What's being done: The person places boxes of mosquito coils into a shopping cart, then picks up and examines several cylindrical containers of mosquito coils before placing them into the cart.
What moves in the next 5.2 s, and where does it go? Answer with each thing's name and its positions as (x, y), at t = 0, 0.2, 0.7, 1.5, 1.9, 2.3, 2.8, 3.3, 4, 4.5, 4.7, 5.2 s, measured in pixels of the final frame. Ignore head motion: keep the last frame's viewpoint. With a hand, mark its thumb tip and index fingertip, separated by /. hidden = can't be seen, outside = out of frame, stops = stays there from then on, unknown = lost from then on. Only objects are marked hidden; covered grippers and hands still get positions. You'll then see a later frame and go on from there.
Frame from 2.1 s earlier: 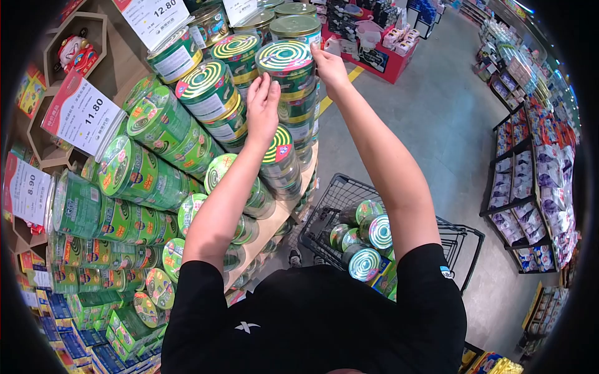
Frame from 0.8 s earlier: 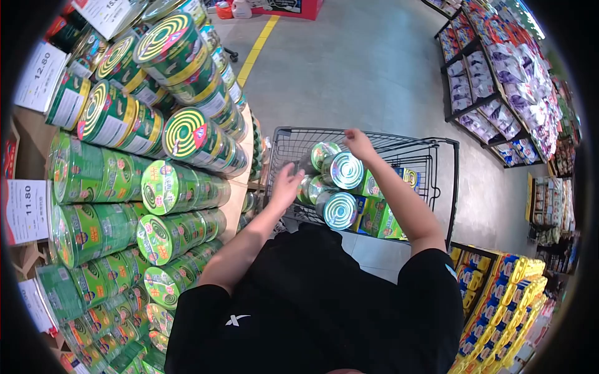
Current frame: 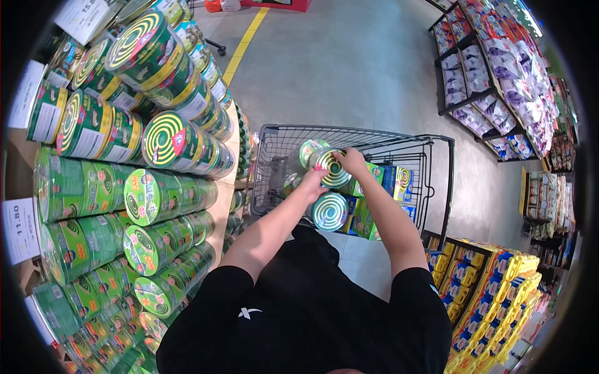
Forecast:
dark green mosquito coil can with spiral lid: (331, 168) (325, 164) (301, 154) (224, 144) (138, 141) (136, 136) (135, 136) (134, 140) (134, 139) (138, 135) (142, 138) (142, 138)
left hand: (328, 169)/(323, 165) (319, 164)/(323, 163) (286, 163)/(294, 159) (193, 142)/(191, 125) (110, 153)/(117, 133) (110, 151)/(113, 133) (119, 153)/(120, 141) (110, 161)/(117, 143) (119, 166)/(119, 148) (126, 164)/(119, 157) (139, 196)/(128, 180) (274, 196)/(278, 210)
right hand: (333, 153)/(343, 154) (330, 149)/(338, 141) (313, 133)/(309, 122) (231, 96)/(229, 95) (138, 101)/(143, 99) (143, 96)/(150, 98) (144, 102)/(151, 102) (157, 127)/(165, 110) (156, 123)/(165, 106) (156, 121)/(166, 105) (210, 115)/(211, 103) (337, 203)/(349, 193)

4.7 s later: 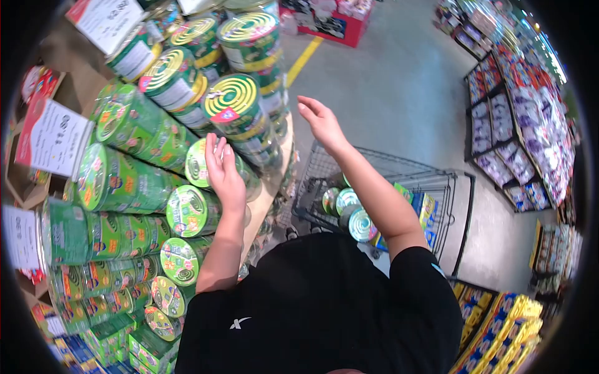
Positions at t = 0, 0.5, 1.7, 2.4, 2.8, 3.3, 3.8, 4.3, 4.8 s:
dark green mosquito coil can with spiral lid: (361, 224) (362, 222) (365, 183) (305, 166) (234, 147) (215, 79) stops
left hand: (226, 147)/(214, 134) (325, 192)/(324, 207) (357, 177)/(353, 168) (278, 172)/(280, 159) (196, 163)/(205, 145) (177, 79)/(196, 76) (182, 83)/(185, 82) (197, 84)/(181, 80) (191, 83)/(183, 80)
right hand: (299, 106)/(298, 99) (372, 215)/(382, 210) (386, 200)/(386, 196) (335, 149)/(325, 146) (275, 165)/(276, 114) (235, 75)/(235, 48) (238, 75)/(244, 54) (238, 78)/(248, 56) (260, 62)/(248, 63)

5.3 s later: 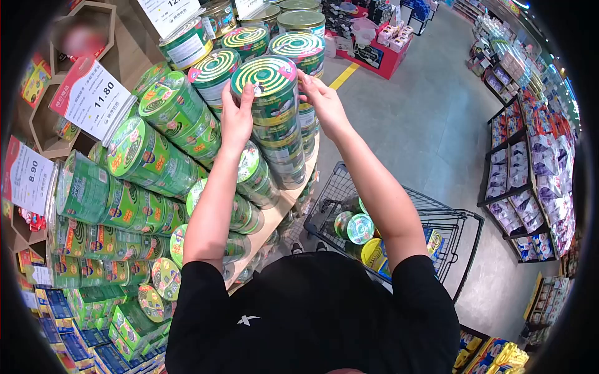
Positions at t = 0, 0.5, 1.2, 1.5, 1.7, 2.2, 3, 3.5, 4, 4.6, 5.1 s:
black wire shopping cart: (393, 233) (393, 233) (393, 233) (393, 233) (393, 233) (393, 233) (392, 233) (391, 238) (382, 261) (367, 283) (357, 289)
left hand: (246, 85)/(236, 81) (231, 101)/(239, 92) (229, 104)/(241, 93) (229, 107)/(236, 97) (236, 111)/(239, 98) (243, 110)/(238, 97) (278, 213)/(281, 207) (281, 244)/(281, 245) (272, 294)/(272, 295) (256, 305)/(257, 306) (254, 302)/(257, 303)
right hand: (305, 76)/(294, 75) (305, 104)/(300, 91) (297, 105)/(296, 89) unknown

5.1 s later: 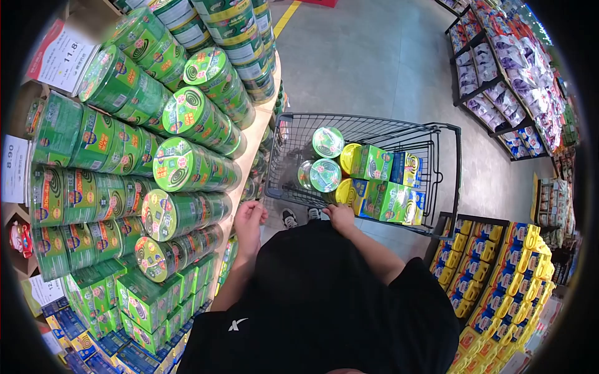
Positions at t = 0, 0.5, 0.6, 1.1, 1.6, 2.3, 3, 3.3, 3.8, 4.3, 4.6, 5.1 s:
light green mosquito coil tub: (325, 175) (325, 175) (325, 165) (326, 165) (320, 146) (291, 159) (272, 144) (225, 80) (195, 50) stops
left hand: (259, 204)/(262, 205) (308, 172)/(304, 170) (316, 167)/(307, 163) (317, 172)/(310, 166) (300, 145)/(295, 145) (261, 139)/(271, 136) (252, 148)/(250, 143) (196, 97)/(206, 96) (175, 50)/(179, 59) (174, 50)/(179, 57) (176, 55)/(180, 58) (210, 51)/(179, 43)
right hand: (324, 210)/(330, 210) (323, 193)/(325, 194) (322, 190)/(321, 196) (319, 187)/(314, 192) (334, 155)/(334, 158) (322, 128)/(315, 135) (304, 135)/(302, 129) (322, 112)/(316, 101) (352, 150)/(340, 147) (356, 155)/(344, 152) (354, 157)/(343, 154) (354, 164)/(343, 162)

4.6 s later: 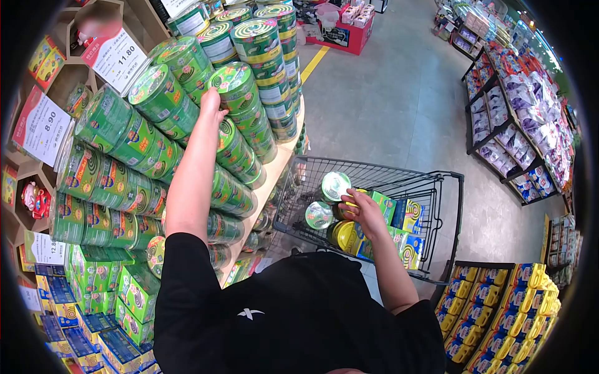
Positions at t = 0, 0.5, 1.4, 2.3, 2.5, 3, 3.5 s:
left hand: (216, 86)/(218, 90) (244, 89)/(219, 76) (250, 97)/(221, 81) (334, 181)/(318, 178) (335, 181)/(323, 178) (329, 183)/(322, 180) (319, 185)/(317, 180)
right hand: (356, 194)/(348, 191) (356, 200)/(347, 199) (350, 207)/(343, 206) (358, 235)/(349, 236) (360, 237)/(352, 237) (355, 235)/(348, 236) (347, 211)/(353, 206)

